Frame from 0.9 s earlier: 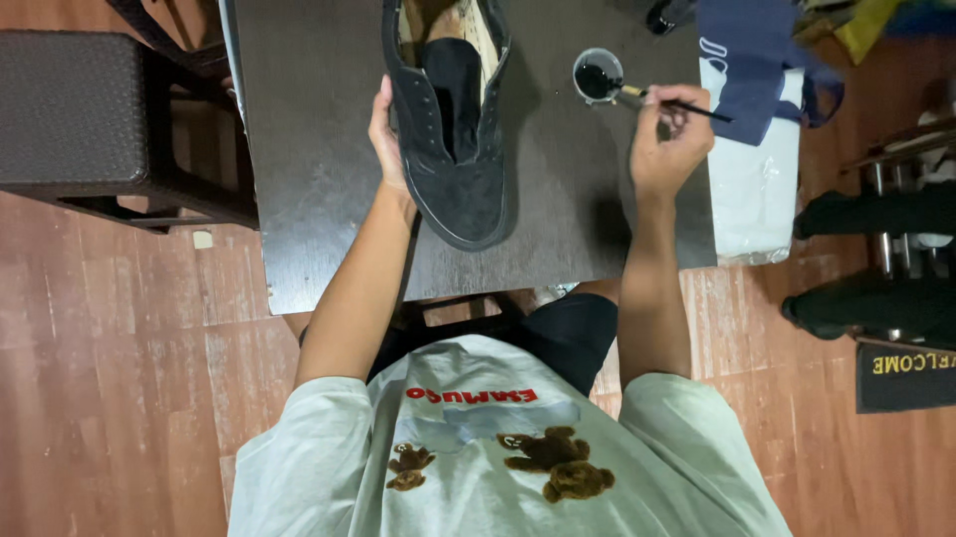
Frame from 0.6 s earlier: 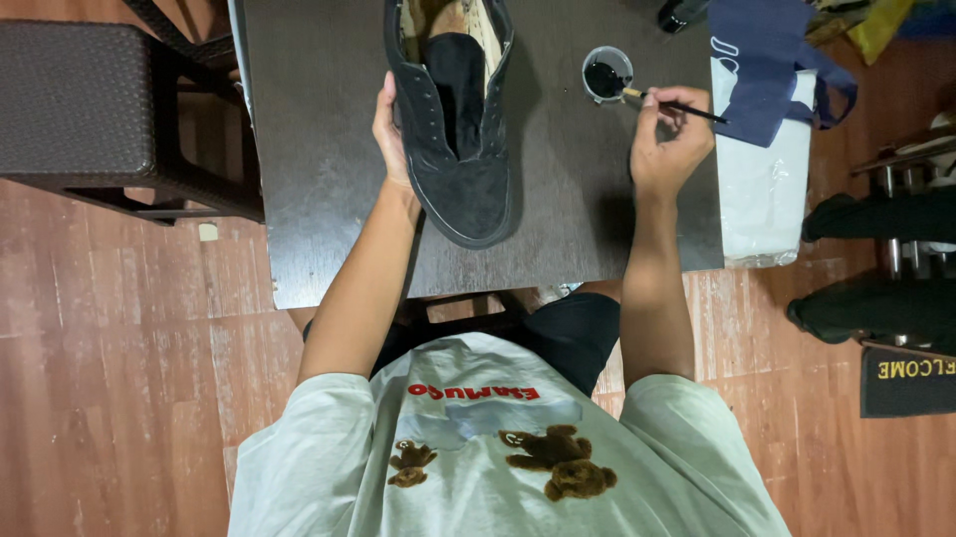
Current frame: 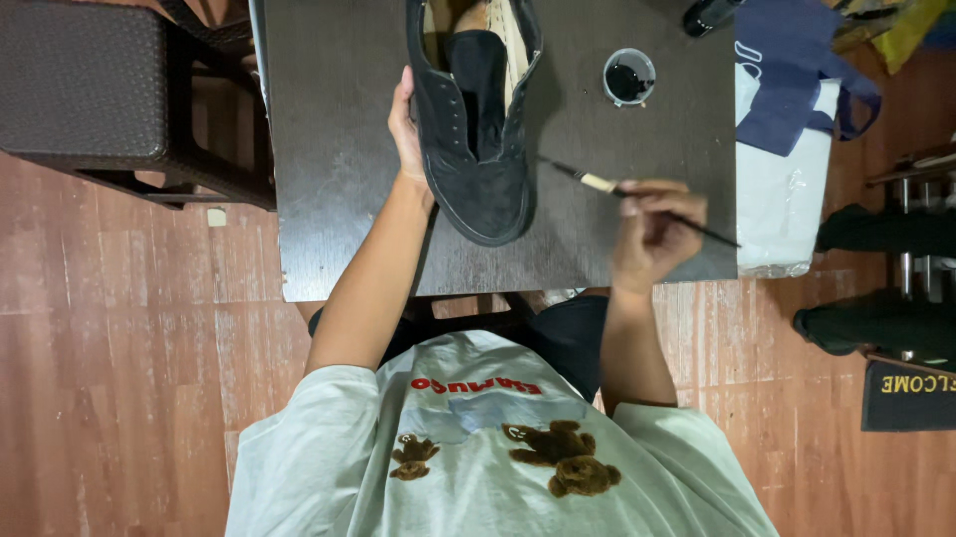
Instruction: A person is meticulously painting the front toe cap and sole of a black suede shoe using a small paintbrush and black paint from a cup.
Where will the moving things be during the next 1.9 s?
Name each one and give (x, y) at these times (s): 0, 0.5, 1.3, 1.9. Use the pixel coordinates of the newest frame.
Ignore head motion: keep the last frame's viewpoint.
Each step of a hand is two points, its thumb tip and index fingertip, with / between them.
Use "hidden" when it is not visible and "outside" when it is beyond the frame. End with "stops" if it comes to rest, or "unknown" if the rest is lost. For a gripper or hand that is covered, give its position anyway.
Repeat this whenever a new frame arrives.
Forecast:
small paintbrush: (639, 200) (600, 210) (586, 207) (609, 211)
right hand: (631, 194)/(647, 200) (580, 208)/(593, 211) (568, 202)/(580, 208) (581, 209)/(588, 210)

